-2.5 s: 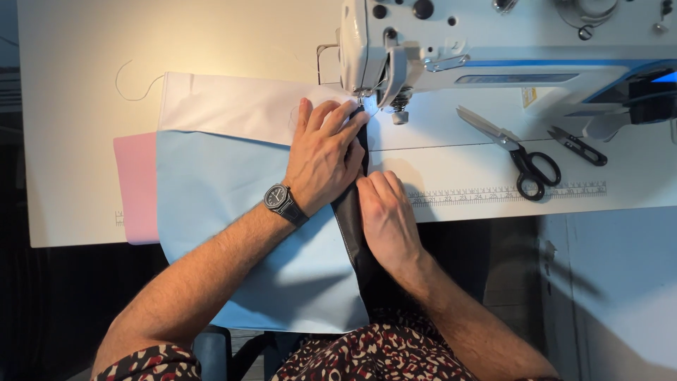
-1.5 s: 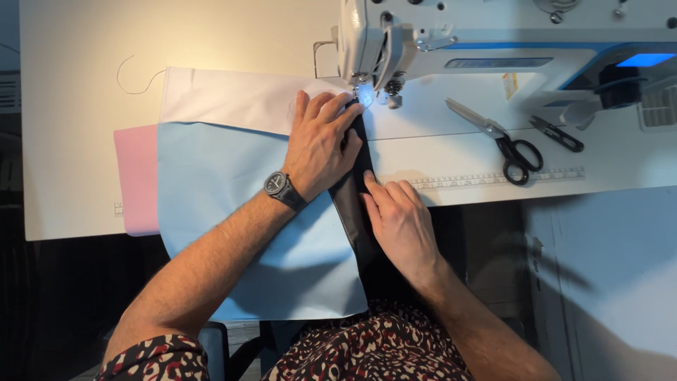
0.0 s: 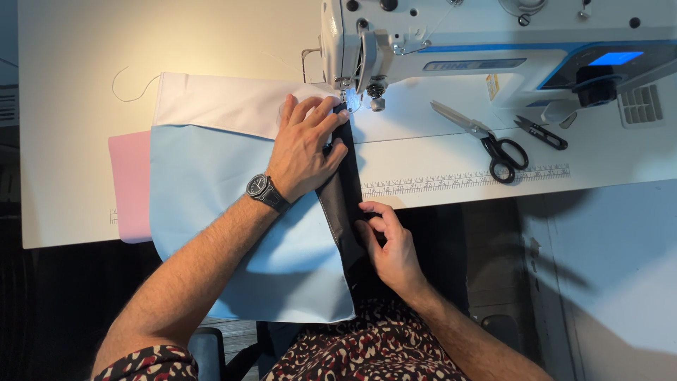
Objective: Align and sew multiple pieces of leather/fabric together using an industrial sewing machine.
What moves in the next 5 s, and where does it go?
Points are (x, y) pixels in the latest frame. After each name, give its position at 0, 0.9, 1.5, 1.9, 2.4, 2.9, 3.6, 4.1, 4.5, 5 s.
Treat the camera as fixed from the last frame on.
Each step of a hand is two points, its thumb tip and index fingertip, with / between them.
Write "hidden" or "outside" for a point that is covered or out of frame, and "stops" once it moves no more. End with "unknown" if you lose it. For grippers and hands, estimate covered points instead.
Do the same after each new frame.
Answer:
left hand: (341, 146)/(343, 115) (341, 147)/(343, 117) (339, 145)/(341, 116) (337, 146)/(340, 118) (338, 144)/(341, 115) (337, 144)/(341, 116) (338, 142)/(342, 115) (337, 140)/(339, 111) (335, 137)/(333, 96) (333, 143)/(338, 117)
right hand: (360, 226)/(363, 207) (360, 226)/(363, 206) (523, 139)/(538, 126) (516, 146)/(517, 139) (518, 139)/(517, 134) (518, 145)/(538, 120) (523, 139)/(520, 135) (444, 207)/(433, 213) (362, 233)/(363, 251) (347, 240)/(353, 257)

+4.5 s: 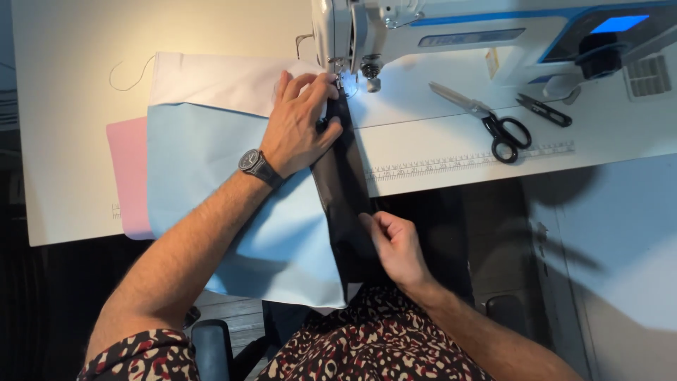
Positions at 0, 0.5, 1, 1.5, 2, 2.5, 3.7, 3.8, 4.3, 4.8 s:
left hand: (335, 123)/(331, 81) (332, 129)/(336, 101) (332, 135)/(336, 107) (330, 212)/(336, 196) (330, 263)/(330, 216) (333, 241)/(324, 199) (322, 163)/(342, 140) (323, 163)/(343, 137) stops
right hand: (365, 219)/(366, 237) (349, 226)/(356, 243) (351, 252)/(362, 275) (341, 269)/(350, 281) (355, 244)/(352, 246) (349, 247)/(356, 256) (353, 245)/(366, 258) stops

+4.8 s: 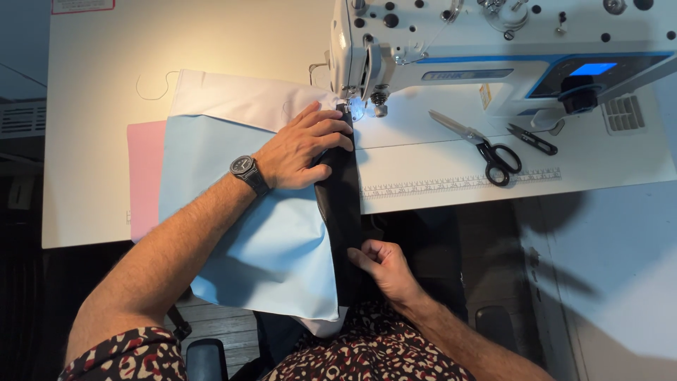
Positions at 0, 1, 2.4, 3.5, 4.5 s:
layered blue, white, black and pink leather panels: (254, 193) (254, 190) (252, 208) (250, 185) (246, 187)
left hand: (324, 172)/(346, 149) (321, 164)/(345, 144) (172, 246)/(164, 253) (318, 221)/(316, 220) (321, 216)/(316, 206)
right hand: (350, 254)/(362, 268) (355, 247)/(365, 263) (350, 255)/(354, 264) (343, 252)/(351, 263) (348, 242)/(346, 251)

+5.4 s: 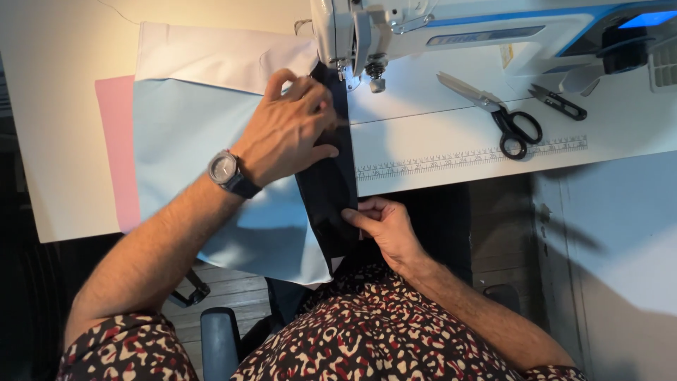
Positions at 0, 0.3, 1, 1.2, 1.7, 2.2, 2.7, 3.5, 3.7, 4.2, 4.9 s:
layered blue, white, black and pink leather panels: (233, 153) (231, 153) (231, 156) (233, 157) (234, 155) (232, 150) (233, 138) (231, 125) (230, 122) (230, 109) (232, 108)
left hand: (329, 154)/(321, 138) (337, 153)/(332, 105) (326, 109)/(318, 70) (329, 115)/(318, 64) (334, 115)/(321, 55) (332, 108)/(319, 44) (331, 92)/(321, 24) (326, 70)/(316, 9) (326, 66)/(315, 5) (328, 42)/outside (302, 124)/(300, 87)
right hand: (349, 216)/(352, 214) (351, 215)/(354, 215) (352, 228)/(354, 228) (352, 228)/(353, 229) (352, 228)/(353, 228) (352, 225)/(353, 226) (356, 214)/(353, 218) (356, 203)/(352, 211) (356, 201)/(353, 212) (356, 196)/(352, 207) (357, 196)/(348, 203)

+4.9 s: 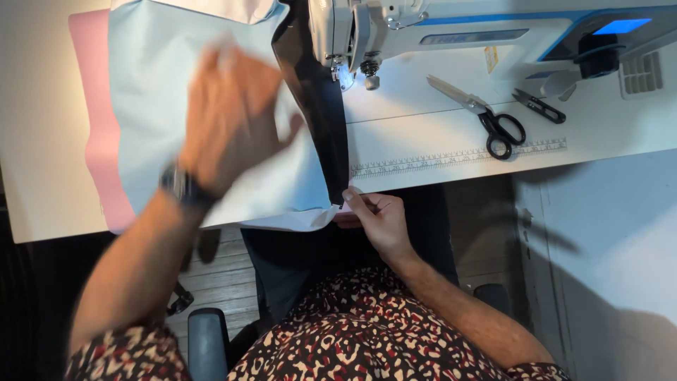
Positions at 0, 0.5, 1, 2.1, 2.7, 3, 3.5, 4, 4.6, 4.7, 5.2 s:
left hand: (297, 117)/(296, 80) (311, 229)/(309, 217) (325, 227)/(329, 216) (327, 144)/(306, 141) (323, 148)/(331, 119) (327, 146)/(329, 119) (323, 148)/(327, 123) (325, 149)/(329, 125) (319, 152)/(329, 129) (319, 151)/(328, 129) (318, 146)/(330, 126)
right hand: (349, 193)/(340, 201) (355, 195)/(341, 198) (352, 198)/(340, 207) (343, 199)/(346, 216) (342, 202)/(342, 210) (344, 203)/(342, 214) (364, 207)/(361, 199) (364, 204)/(348, 195) (355, 211)/(348, 197) stops

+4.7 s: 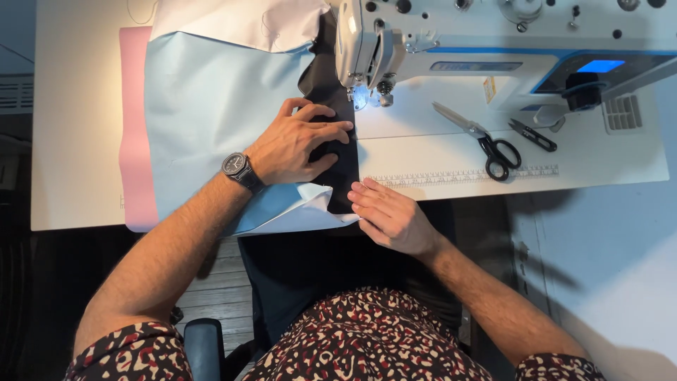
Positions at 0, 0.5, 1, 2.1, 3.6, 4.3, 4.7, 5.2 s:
layered blue, white, black and pink leather panels: (243, 114) (243, 112) (241, 103) (241, 90) (236, 114) (237, 112) (238, 107) (222, 95)
left hand: (331, 161)/(341, 141) (330, 156)/(342, 138) (329, 147)/(340, 126) (330, 103)/(323, 83) (328, 81)/(327, 65) (330, 178)/(343, 167) (336, 178)/(346, 164) (328, 177)/(339, 159)
right hand: (362, 217)/(356, 204) (363, 214)/(356, 203) (362, 210)/(355, 194) (361, 218)/(354, 179) (353, 219)/(355, 163) (385, 168)/(356, 143) (380, 162)/(360, 144) (351, 79)/(346, 65)

